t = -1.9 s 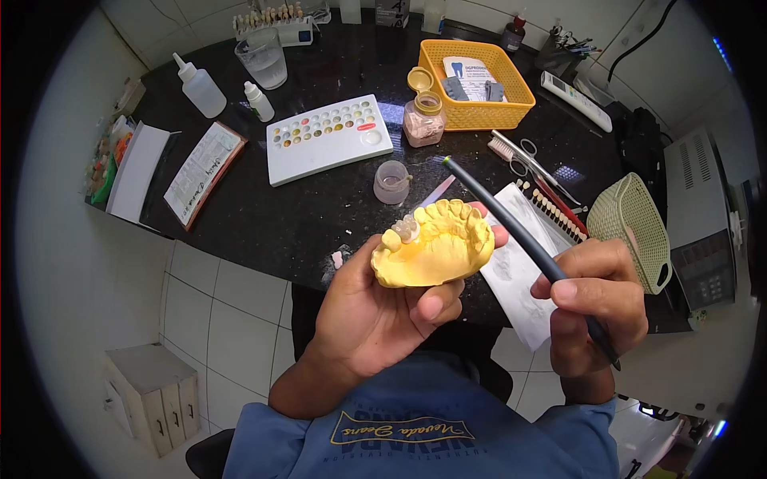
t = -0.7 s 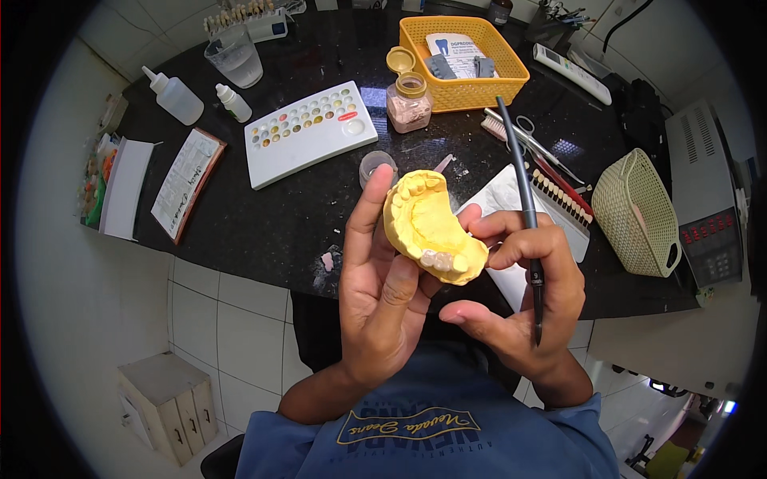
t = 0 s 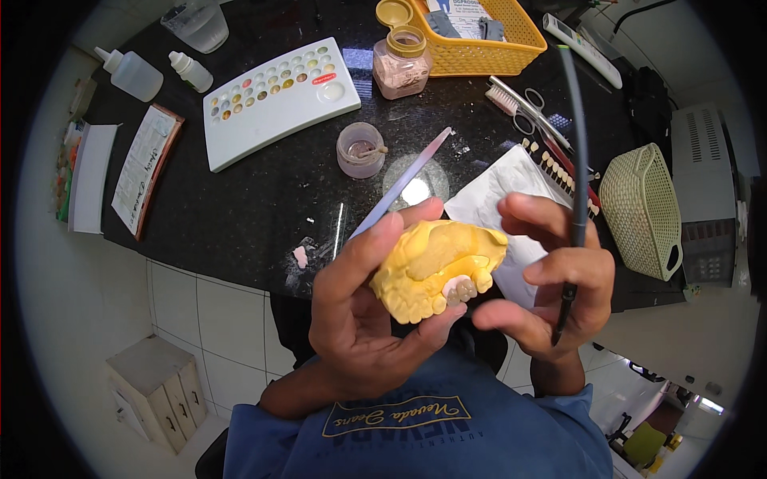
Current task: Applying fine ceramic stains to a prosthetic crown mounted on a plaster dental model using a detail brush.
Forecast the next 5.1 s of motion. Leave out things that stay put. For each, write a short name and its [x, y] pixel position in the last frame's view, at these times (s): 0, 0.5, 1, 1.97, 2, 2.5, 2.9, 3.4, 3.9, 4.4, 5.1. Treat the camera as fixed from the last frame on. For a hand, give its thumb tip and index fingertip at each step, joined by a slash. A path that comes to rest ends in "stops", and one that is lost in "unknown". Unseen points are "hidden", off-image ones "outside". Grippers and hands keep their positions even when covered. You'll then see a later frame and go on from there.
yellow plaster dental model with crowns: [436, 268] [412, 277] [417, 291] [433, 307] [430, 306] [437, 307] [438, 307] [436, 332] [450, 331] [441, 310] [428, 263]
black detail brush: [580, 192] [500, 329] [500, 336] [525, 339] [519, 338] [524, 334] [514, 334] [551, 349] [533, 363] [526, 340] [534, 308]
left hand: [461, 309]/[384, 213] [459, 310]/[356, 237] [452, 317]/[339, 242] [478, 326]/[385, 281] [475, 324]/[383, 280] [466, 327]/[364, 287] [466, 330]/[365, 293] [426, 385]/[373, 380] [466, 351]/[406, 332] [481, 350]/[390, 284] [456, 327]/[369, 176]
right hand: [490, 323]/[525, 271] [499, 414]/[501, 375] [506, 393]/[520, 381] [506, 405]/[517, 384] [507, 406]/[520, 387] [502, 396]/[513, 378] [497, 398]/[504, 375] [513, 398]/[531, 389] [499, 400]/[513, 398] [500, 402]/[510, 378] [544, 384]/[548, 344]

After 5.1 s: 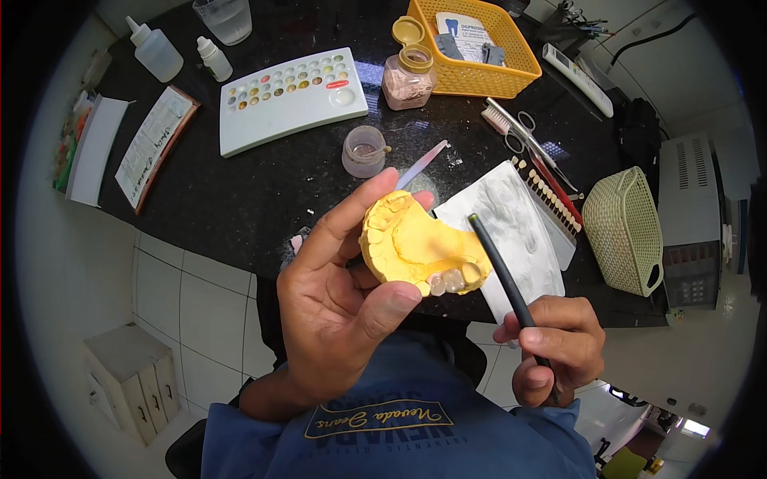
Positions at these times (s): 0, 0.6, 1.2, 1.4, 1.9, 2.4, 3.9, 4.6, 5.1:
yellow plaster dental model with crowns: [419, 247] [417, 247] [423, 296] [426, 298] [420, 295] [426, 300] [434, 308] [427, 314] [425, 316]
black detail brush: [515, 299] [525, 306] [507, 336] [520, 334] [516, 332] [539, 333] [522, 338] [529, 352] [513, 352]
left hand: [444, 297]/[371, 171] [430, 290]/[387, 187] [459, 377]/[353, 266] [462, 378]/[355, 267] [457, 371]/[350, 261] [464, 364]/[373, 291] [447, 344]/[389, 319] [447, 392]/[388, 389] [431, 373]/[364, 337]
right hand: [525, 374]/[528, 334] [515, 389]/[526, 341] [507, 410]/[511, 375] [506, 415]/[515, 378] [501, 413]/[503, 373] [510, 413]/[517, 375] [488, 409]/[495, 377] [495, 413]/[504, 392] [489, 395]/[500, 394]

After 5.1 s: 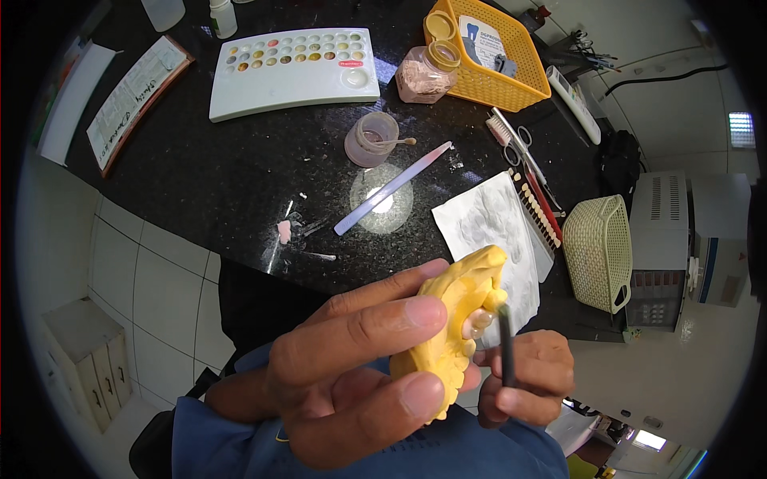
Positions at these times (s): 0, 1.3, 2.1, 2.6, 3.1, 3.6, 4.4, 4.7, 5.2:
yellow plaster dental model with crowns: [453, 323] [455, 314] [445, 317] [439, 317] [440, 316] [427, 292] [435, 272] [439, 271] [431, 267]
black detail brush: [507, 357] [547, 353] [524, 363] [503, 348] [497, 340] [526, 333] [579, 310] [577, 309] [591, 329]
left hand: [443, 379]/[412, 349] [439, 380]/[422, 405] [461, 385]/[400, 314] [464, 384]/[394, 299] [465, 382]/[396, 300] [461, 384]/[370, 224] [391, 222]/[410, 210] [384, 225]/[411, 230] [357, 206]/[411, 212]
right hand: [481, 398]/[497, 397] [493, 398]/[520, 392] [481, 404]/[504, 402] [471, 406]/[483, 385] [474, 406]/[487, 383] [502, 398]/[522, 373] [598, 356]/[599, 312] [598, 352]/[599, 308] [620, 387]/[592, 308]

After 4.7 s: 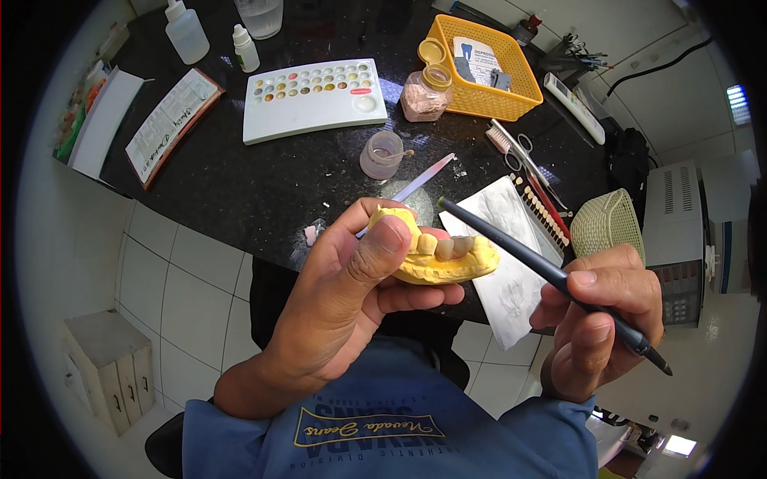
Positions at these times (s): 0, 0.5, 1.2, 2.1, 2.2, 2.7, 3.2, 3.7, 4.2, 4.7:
yellow plaster dental model with crowns: [434, 253] [431, 254] [403, 247] [419, 262] [422, 259] [421, 261] [424, 259] [428, 260] [430, 267] [422, 243]
black detail brush: [556, 277] [571, 293] [549, 233] [550, 244] [554, 245] [491, 231] [463, 234] [487, 228] [565, 211] [569, 241]
stained white paper tissue: [506, 256] [506, 256] [506, 256] [498, 231] [488, 232] [460, 236] [455, 238] [461, 232] [482, 224] [483, 219]
left hand: [382, 211]/[414, 225] [364, 201]/[415, 211] [434, 309]/[353, 202] [424, 312]/[417, 268] [427, 313]/[415, 252] [438, 311]/[420, 229] [446, 303]/[430, 223] [450, 310]/[431, 228] [437, 316]/[433, 272] [402, 235]/[402, 219]
right hand: [582, 315]/[578, 275] [604, 345]/[576, 279] [497, 260]/[511, 235] [499, 259]/[504, 237] [494, 268]/[499, 239] [463, 294]/[449, 255] [461, 287]/[450, 264] [460, 287]/[454, 255] [517, 235]/[518, 213] [499, 264]/[513, 237]

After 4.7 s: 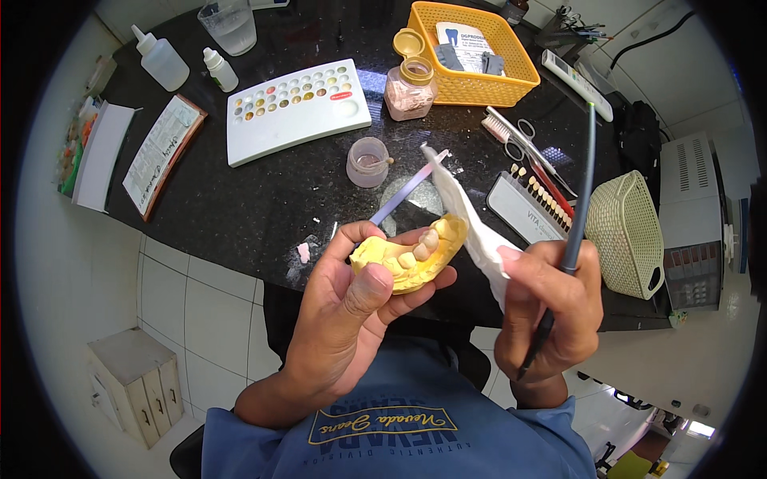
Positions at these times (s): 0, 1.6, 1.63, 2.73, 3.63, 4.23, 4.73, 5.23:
yellow plaster dental model with crowns: [410, 257] [414, 278] [411, 270] [394, 267] [395, 258] [422, 256] [380, 240] [362, 252]
black detail brush: [574, 245] [550, 207] [565, 205] [485, 230] [490, 239] [665, 194] [583, 194] [476, 191]
stained white paper tissue: [475, 228] [462, 234] [469, 223] [442, 220] [448, 222] [553, 183] [508, 183] [508, 183]
left hand: [379, 258]/[392, 229] [441, 321]/[384, 247] [438, 315]/[375, 234] [382, 254]/[387, 230] [396, 253]/[387, 225] [372, 233]/[403, 220] [330, 239]/[349, 186] [372, 303]/[304, 187]
right hand: [499, 271]/[508, 247] [498, 272]/[480, 252] [515, 252]/[500, 227] [468, 286]/[455, 254] [460, 298]/[451, 261] [626, 184]/[636, 147] [561, 211]/[558, 174] [489, 232]/[468, 199]

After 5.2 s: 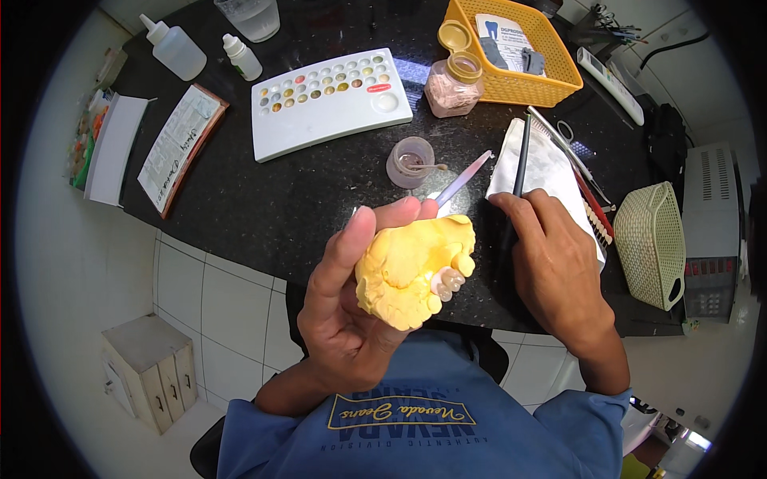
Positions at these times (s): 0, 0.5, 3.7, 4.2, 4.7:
yellow plaster dental model with crowns: [413, 271] [446, 277] [465, 277] [461, 279] [497, 287]
black detail brush: [516, 198] [497, 188] stops
left hand: [419, 320]/[350, 199] [450, 327]/[411, 199] [418, 268]/[458, 233] [408, 225]/[482, 235] [435, 224]/[507, 252]
right hand: [525, 238]/[507, 205] [488, 315]/[521, 253] unknown

